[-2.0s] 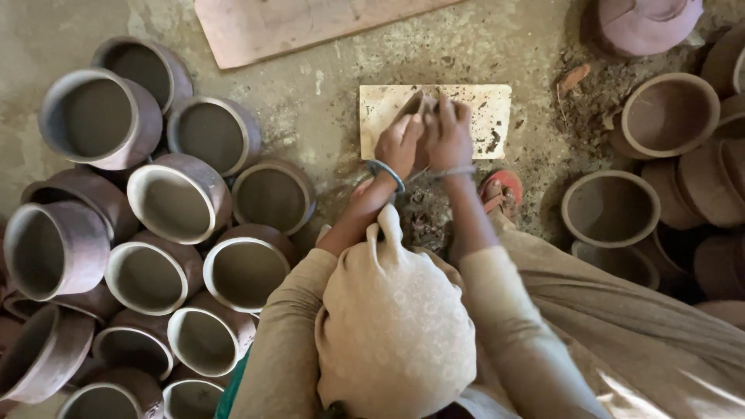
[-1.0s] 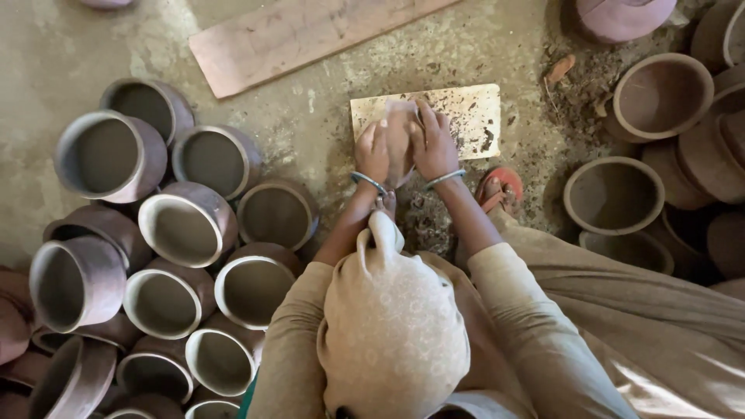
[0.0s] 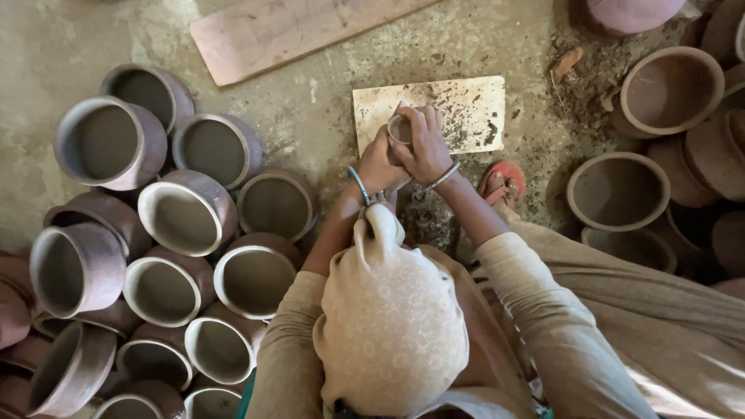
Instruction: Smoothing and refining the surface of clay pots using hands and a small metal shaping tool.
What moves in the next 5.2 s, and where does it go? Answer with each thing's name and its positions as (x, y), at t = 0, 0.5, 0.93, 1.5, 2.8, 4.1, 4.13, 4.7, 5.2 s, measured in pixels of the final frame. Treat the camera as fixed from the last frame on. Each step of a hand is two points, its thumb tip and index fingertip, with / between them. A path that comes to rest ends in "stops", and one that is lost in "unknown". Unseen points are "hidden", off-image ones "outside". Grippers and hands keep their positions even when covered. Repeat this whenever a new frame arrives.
unfired brown clay pot: (397, 151) (420, 142) (401, 147) (397, 145) (398, 130) (411, 123) (410, 125) stops
small metal ring scraper: (400, 128) (448, 153) (435, 145) (421, 143) hidden hidden hidden hidden hidden
left hand: (411, 170)/(398, 126) (429, 173)/(416, 131) (394, 133)/(395, 140) (389, 126)/(390, 138) (422, 171)/(420, 144) (412, 168)/(409, 164) (411, 166)/(409, 164) (415, 176)/(410, 169) (413, 176)/(410, 170)
right hand: (394, 144)/(402, 109) (444, 168)/(447, 136) (429, 152)/(436, 123) (415, 156)/(419, 124) (444, 151)/(459, 132) (428, 102)/(430, 72) (413, 102)/(412, 73) (440, 111)/(436, 87) (442, 95)/(438, 82)

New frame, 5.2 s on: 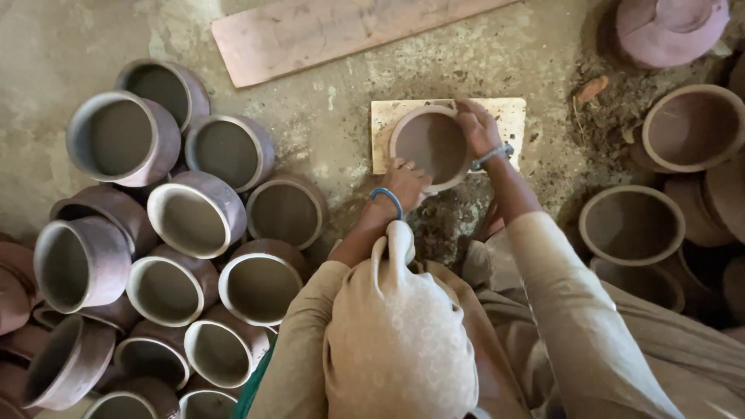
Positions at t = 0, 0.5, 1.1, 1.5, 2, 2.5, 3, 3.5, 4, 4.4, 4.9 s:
unfired brown clay pot: (430, 147) (445, 149) (435, 147) (433, 143) (518, 160) (606, 276) (622, 366) (565, 323) outside outside outside
small metal ring scraper: hidden hidden hidden hidden hidden outside (729, 406) (736, 393) outside outside outside
left hand: (426, 193)/(423, 187) (426, 191)/(427, 189) (428, 189)/(427, 185) (439, 187)/(443, 182) (518, 153)/(522, 153) (633, 309)/(599, 291) (570, 376)/(551, 358) (575, 323)/(553, 310) outside/(617, 409) outside outside
right hand: (463, 114)/(460, 99) (390, 152)/(384, 148) (462, 179)/(478, 154) (457, 198)/(475, 177) (582, 143)/(561, 117) outside (712, 404)/outside (735, 409)/outside outside outside outside/(723, 414)

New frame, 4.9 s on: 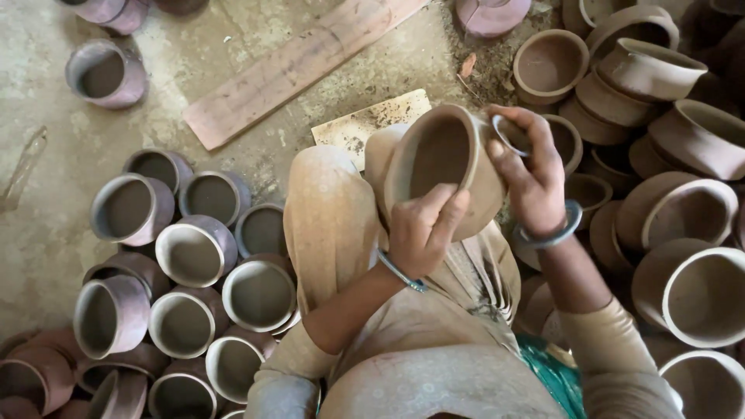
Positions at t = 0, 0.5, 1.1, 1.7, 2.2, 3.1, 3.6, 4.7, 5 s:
unfired brown clay pot: (447, 169) (455, 156) (457, 147) (458, 140) (461, 148) (449, 140) (440, 138) (459, 137) (458, 139)
small metal ring scraper: (511, 135) (524, 137) (475, 175) (497, 147) (481, 181) (536, 194) (481, 155) (523, 154) (520, 166)
left hand: (459, 193)/(460, 195) (464, 164)/(466, 176) (454, 160)/(464, 174) (473, 215)/(456, 160) (478, 222)/(463, 167) (475, 198)/(456, 158) (431, 154)/(432, 130) (442, 136)/(453, 148) (444, 139)/(463, 151)
right hand: (490, 157)/(500, 117) (498, 158)/(519, 113) (452, 186)/(475, 140) (479, 165)/(499, 118) (454, 184)/(479, 143) (525, 214)/(533, 165) (456, 155)/(484, 116) (491, 173)/(515, 124) (489, 187)/(503, 142)

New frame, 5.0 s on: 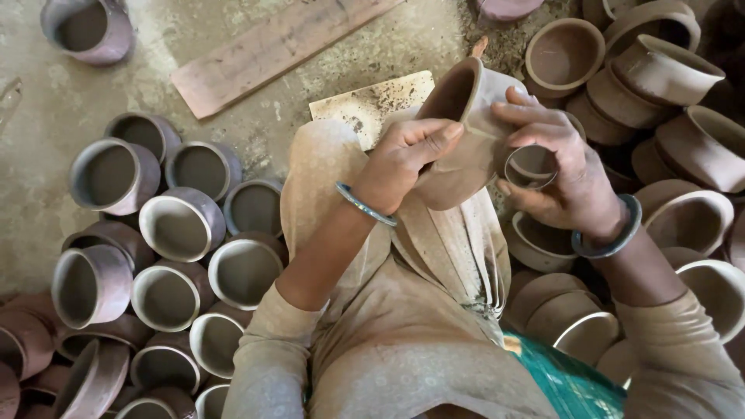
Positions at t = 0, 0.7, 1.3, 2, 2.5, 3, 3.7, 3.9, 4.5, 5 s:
unfired brown clay pot: (468, 132) (476, 120) (467, 149) (464, 148) (444, 147) (459, 142) (458, 134) (457, 127) (455, 123) (451, 133)
small metal ring scraper: (531, 166) (507, 145) (553, 169) (508, 192) (503, 151) (546, 151) (455, 167) (436, 177) (432, 176) (470, 155)
left hand: (453, 130)/(471, 144) (465, 123)/(487, 131) (461, 139)/(464, 168) (472, 136)/(481, 159) (464, 146)/(480, 149) (456, 164)/(469, 145) (429, 92)/(458, 136) (438, 71)/(438, 115) (423, 53)/(431, 115) (404, 66)/(470, 130)
right hand: (495, 185)/(517, 139) (466, 153)/(508, 113) (518, 192)/(539, 140) (472, 206)/(497, 164) (469, 155)/(503, 123) (521, 179)/(574, 113) (425, 180)/(457, 130) (407, 198)/(440, 138) (403, 182)/(432, 133) (438, 159)/(476, 117)

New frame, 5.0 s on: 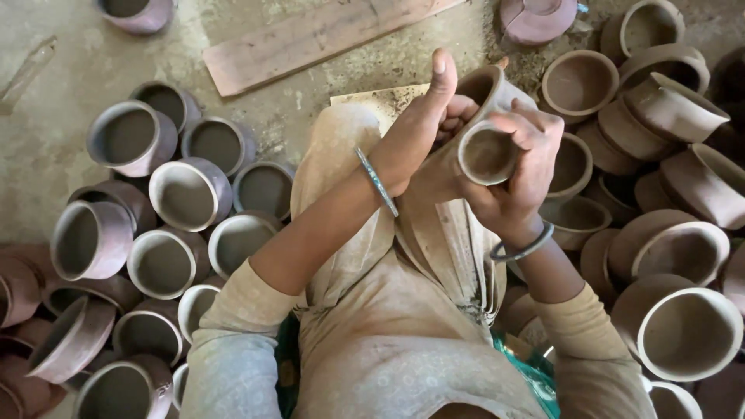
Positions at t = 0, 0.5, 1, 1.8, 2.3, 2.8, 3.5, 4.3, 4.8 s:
unfired brown clay pot: (471, 130) (488, 126) (483, 120) (492, 116) (486, 122) (487, 120) (473, 130) (475, 137) (480, 139)
small metal ring scraper: (488, 154) (472, 162) (460, 161) (478, 155) (493, 149) (469, 163) (546, 146) (540, 104) (535, 165)
left hand: (437, 58)/(489, 132) (479, 58)/(491, 100) (465, 57)/(454, 123) (476, 44)/(462, 129) (467, 57)/(457, 131) (476, 72)/(469, 101) (487, 187)/(498, 142) (488, 185)/(505, 142) (495, 196)/(514, 148)
right hand: (455, 156)/(498, 116) (440, 165)/(481, 125) (440, 165)/(473, 120) (446, 160)/(490, 115) (452, 151)/(490, 113) (448, 165)/(479, 121) (518, 156)/(547, 112) (513, 110)/(546, 82) (503, 163)/(547, 127)

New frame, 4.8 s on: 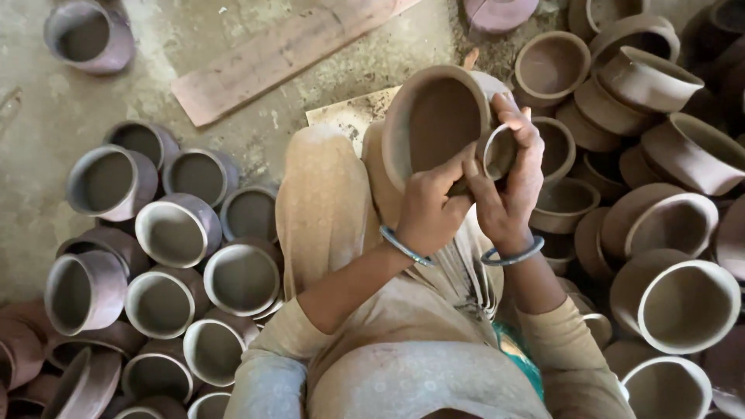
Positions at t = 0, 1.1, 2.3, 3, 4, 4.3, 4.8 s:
unfired brown clay pot: (445, 134) (446, 140) (440, 136) (442, 137) (429, 135) (438, 137) (432, 137)
small metal ring scraper: (501, 152) (513, 101) (460, 158) (459, 158) (465, 139) (478, 135) (452, 152)
left hand: (468, 187)/(479, 138) (482, 194)/(486, 164) (437, 140)/(446, 167) (403, 100)/(455, 130) (432, 121)/(453, 133) (411, 98)/(455, 126) (425, 131)/(453, 137)
right hand: (471, 155)/(506, 115) (480, 114)/(507, 81) (438, 168)/(452, 122) (436, 165)/(463, 120) (445, 161)/(456, 110) (453, 150)/(476, 100) (429, 164)/(445, 115)

